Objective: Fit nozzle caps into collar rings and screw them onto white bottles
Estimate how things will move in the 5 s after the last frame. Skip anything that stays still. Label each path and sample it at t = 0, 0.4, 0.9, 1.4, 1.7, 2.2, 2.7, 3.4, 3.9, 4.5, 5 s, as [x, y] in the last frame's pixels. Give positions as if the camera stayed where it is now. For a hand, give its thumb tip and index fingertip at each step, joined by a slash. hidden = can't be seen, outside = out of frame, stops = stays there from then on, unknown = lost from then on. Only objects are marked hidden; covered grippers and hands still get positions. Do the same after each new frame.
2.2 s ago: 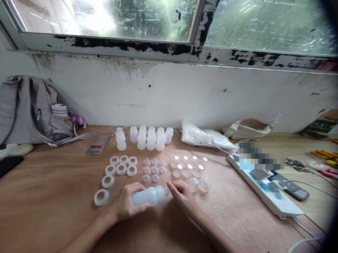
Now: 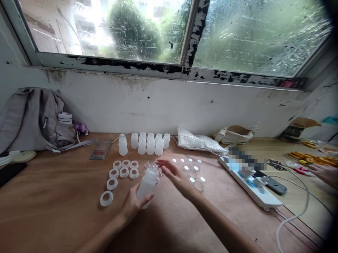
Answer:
white plastic bottle: [146, 186] [146, 183] [146, 185] [147, 188] [148, 190] [148, 192] [150, 192] [154, 189] [153, 194] [143, 151] [134, 146]
collar ring with nozzle: [152, 172] [153, 172] [158, 179] [161, 182] [161, 184] [161, 187] [162, 186] [162, 182] [154, 186] [143, 143] hidden
clear dome cap: hidden [181, 170] [173, 169] [167, 180] [166, 183] [166, 185] [167, 184] [165, 178] [153, 181] [140, 139] hidden
left hand: [155, 195]/[152, 190] [151, 189]/[146, 181] [150, 190]/[148, 180] [150, 194]/[150, 182] [150, 197]/[150, 183] [151, 199]/[150, 186] [152, 199]/[151, 186] [155, 200]/[154, 186] [157, 196]/[150, 172] [146, 142]/[144, 137] [137, 138]/[136, 135]
right hand: [158, 170]/[155, 166] [179, 170]/[176, 165] [179, 167]/[177, 165] [171, 176]/[169, 175] [168, 179]/[164, 177] [166, 182]/[162, 180] [167, 181]/[163, 179] [176, 185]/[166, 172] [172, 178]/[169, 173] [171, 179]/[169, 174] [168, 184]/[165, 179]

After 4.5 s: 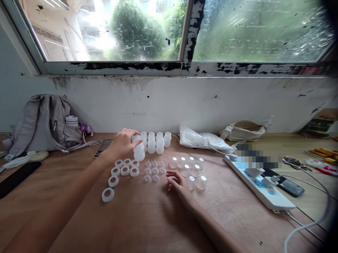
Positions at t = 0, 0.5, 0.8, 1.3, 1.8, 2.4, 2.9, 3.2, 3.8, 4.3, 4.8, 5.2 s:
white plastic bottle: [139, 150] [134, 146] stops
white collar ring: [134, 172] [134, 172] [134, 172] [134, 172] [134, 172] [137, 176] [148, 184] [149, 188] [150, 189] [152, 188] [151, 188] [150, 191]
clear nozzle: [156, 179] [156, 179] [156, 179] [156, 179] [156, 179] [156, 178] [159, 182] [154, 189] [154, 191] [155, 188] [153, 189] [151, 192]
left hand: [142, 141]/[140, 137] [136, 138]/[135, 135] [136, 137]/[134, 134] [135, 137]/[135, 131] [139, 171]/[139, 167] [139, 178]/[142, 170] [149, 190]/[149, 179] [149, 193]/[152, 180] [150, 194]/[152, 181] [150, 193]/[154, 178] [149, 192]/[153, 179] [149, 193]/[154, 185]
right hand: [168, 178]/[167, 173] [165, 182]/[164, 177] [165, 182]/[164, 178] [165, 183]/[163, 178] [164, 180]/[161, 175] [159, 180]/[156, 177] [159, 184]/[157, 180] [155, 190]/[151, 185] [156, 188]/[151, 186] [154, 186]/[155, 186] [153, 189]/[152, 184] [153, 193]/[151, 190]

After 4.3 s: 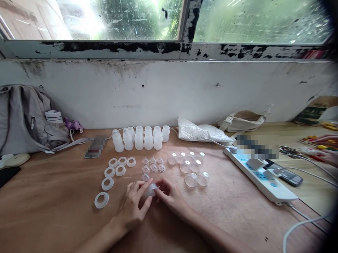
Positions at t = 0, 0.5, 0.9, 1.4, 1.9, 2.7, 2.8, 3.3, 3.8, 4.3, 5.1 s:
white collar ring: [151, 190] [150, 190] [149, 193] [150, 193] [150, 195] [149, 194] [150, 192] [146, 192] [145, 190] [154, 177] [156, 182]
clear nozzle: [154, 190] [152, 190] [150, 194] [150, 195] [151, 198] [149, 196] [150, 195] [150, 192] [151, 189] [159, 177] [161, 180]
white plastic bottle: [131, 132] [131, 132] [131, 132] [131, 132] [131, 132] [131, 132] [131, 132] [131, 132] [131, 132] [130, 131] [129, 111]
left hand: [149, 197]/[153, 180] [148, 196]/[152, 180] [148, 196]/[153, 187] [149, 192]/[150, 190] [150, 192]/[150, 195] [149, 196]/[148, 194] [148, 193]/[148, 191] [144, 188]/[148, 185] [149, 194]/[146, 185] [134, 121]/[132, 121] [135, 107]/[132, 104]
right hand: [154, 189]/[154, 188] [153, 192]/[151, 187] [153, 196]/[151, 193] [151, 191]/[150, 193] [151, 191]/[149, 194] [152, 197]/[151, 195] [152, 196]/[150, 190] [152, 191]/[153, 191] [155, 188]/[156, 191] [162, 175]/[163, 177] [163, 175]/[164, 177]

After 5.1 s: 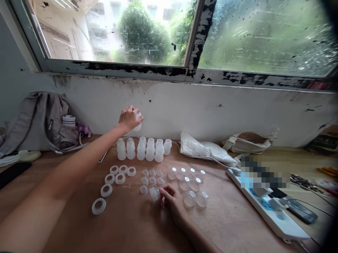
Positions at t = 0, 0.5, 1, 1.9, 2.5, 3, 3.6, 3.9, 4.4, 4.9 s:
white collar ring: [154, 195] [161, 188] [161, 188] [156, 197] [155, 196] [157, 197] [146, 177] [145, 179] [147, 179] [148, 180]
clear nozzle: [158, 193] [166, 188] [166, 187] [161, 195] [160, 194] [163, 194] [149, 173] [150, 175] [152, 176] [152, 177]
white plastic bottle: [136, 122] [147, 204] [147, 202] [143, 201] [142, 202] [146, 207] [138, 189] stops
clear dome cap: [172, 174] [172, 174] [172, 174] [172, 174] [172, 174] [172, 174] [172, 174] [171, 173] [156, 171] [150, 175]
left hand: [141, 120]/[138, 116] [149, 206]/[149, 190] [149, 212]/[150, 195] [144, 209]/[145, 194] [145, 209]/[146, 195] [153, 217]/[153, 205] [144, 198]/[140, 185] [140, 190]/[139, 181] [140, 194]/[138, 180] [140, 195]/[139, 181]
right hand: [160, 188]/[162, 191] [169, 183]/[169, 188] [169, 184]/[167, 184] [162, 189]/[168, 199] [162, 190]/[169, 202] [158, 201]/[156, 192] [152, 184]/[152, 169] [176, 172]/[173, 167] [162, 167]/[161, 169] [154, 174]/[154, 175]

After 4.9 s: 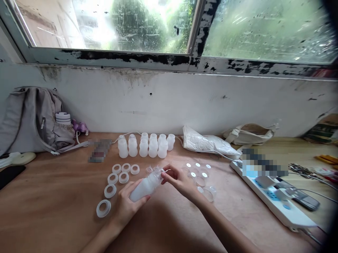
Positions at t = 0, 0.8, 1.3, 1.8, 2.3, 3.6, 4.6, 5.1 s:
white collar ring: [155, 179] [161, 197] [162, 201] [161, 204] [156, 202] hidden [134, 134] [134, 134]
white plastic bottle: [143, 190] [146, 205] [148, 212] [155, 212] [154, 209] hidden [136, 140] [136, 140]
clear dome cap: [158, 174] [166, 195] [166, 199] [161, 198] [156, 197] hidden [134, 131] [134, 131]
white collar ring: [104, 208] [104, 208] [104, 208] [104, 208] [104, 208] [104, 208] [105, 208] [148, 183]
clear nozzle: [149, 188] [149, 188] [149, 188] [149, 188] [149, 188] [149, 188] [150, 187] [158, 183]
left hand: [147, 195]/[145, 180] [154, 213]/[154, 196] [155, 219]/[154, 199] [164, 221]/[161, 198] [164, 222]/[152, 188] unknown
right hand: [162, 173]/[161, 173] [163, 179]/[156, 191] [163, 185]/[157, 196] [161, 188]/[163, 198] [165, 181]/[162, 176] [166, 175]/[163, 175] [155, 191]/[150, 185] [159, 187]/[158, 182]

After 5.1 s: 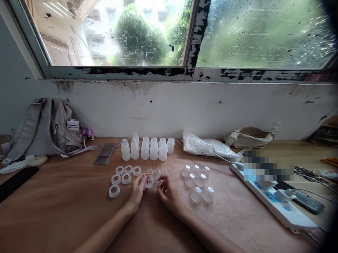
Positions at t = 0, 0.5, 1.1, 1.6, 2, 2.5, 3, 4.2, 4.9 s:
white collar ring: [148, 182] [151, 185] [150, 186] [153, 184] [152, 187] [151, 187] [152, 186] [152, 189] [151, 189]
clear nozzle: [158, 183] [155, 186] [153, 184] [155, 184] [153, 188] [152, 188] [153, 188] [153, 192] [152, 192]
left hand: [145, 174]/[151, 175] [156, 192]/[155, 178] [155, 190]/[155, 177] [153, 190]/[155, 178] [151, 190]/[153, 182] [150, 190]/[152, 183] [151, 190]/[152, 183] [151, 184]/[151, 190] [152, 187]/[150, 191]
right hand: [159, 186]/[158, 181] [159, 188]/[153, 179] [158, 187]/[156, 180] [156, 184]/[154, 180] [157, 189]/[153, 183] [155, 190]/[152, 184] [157, 189]/[152, 183] [153, 183]/[153, 189] [152, 186]/[151, 189]

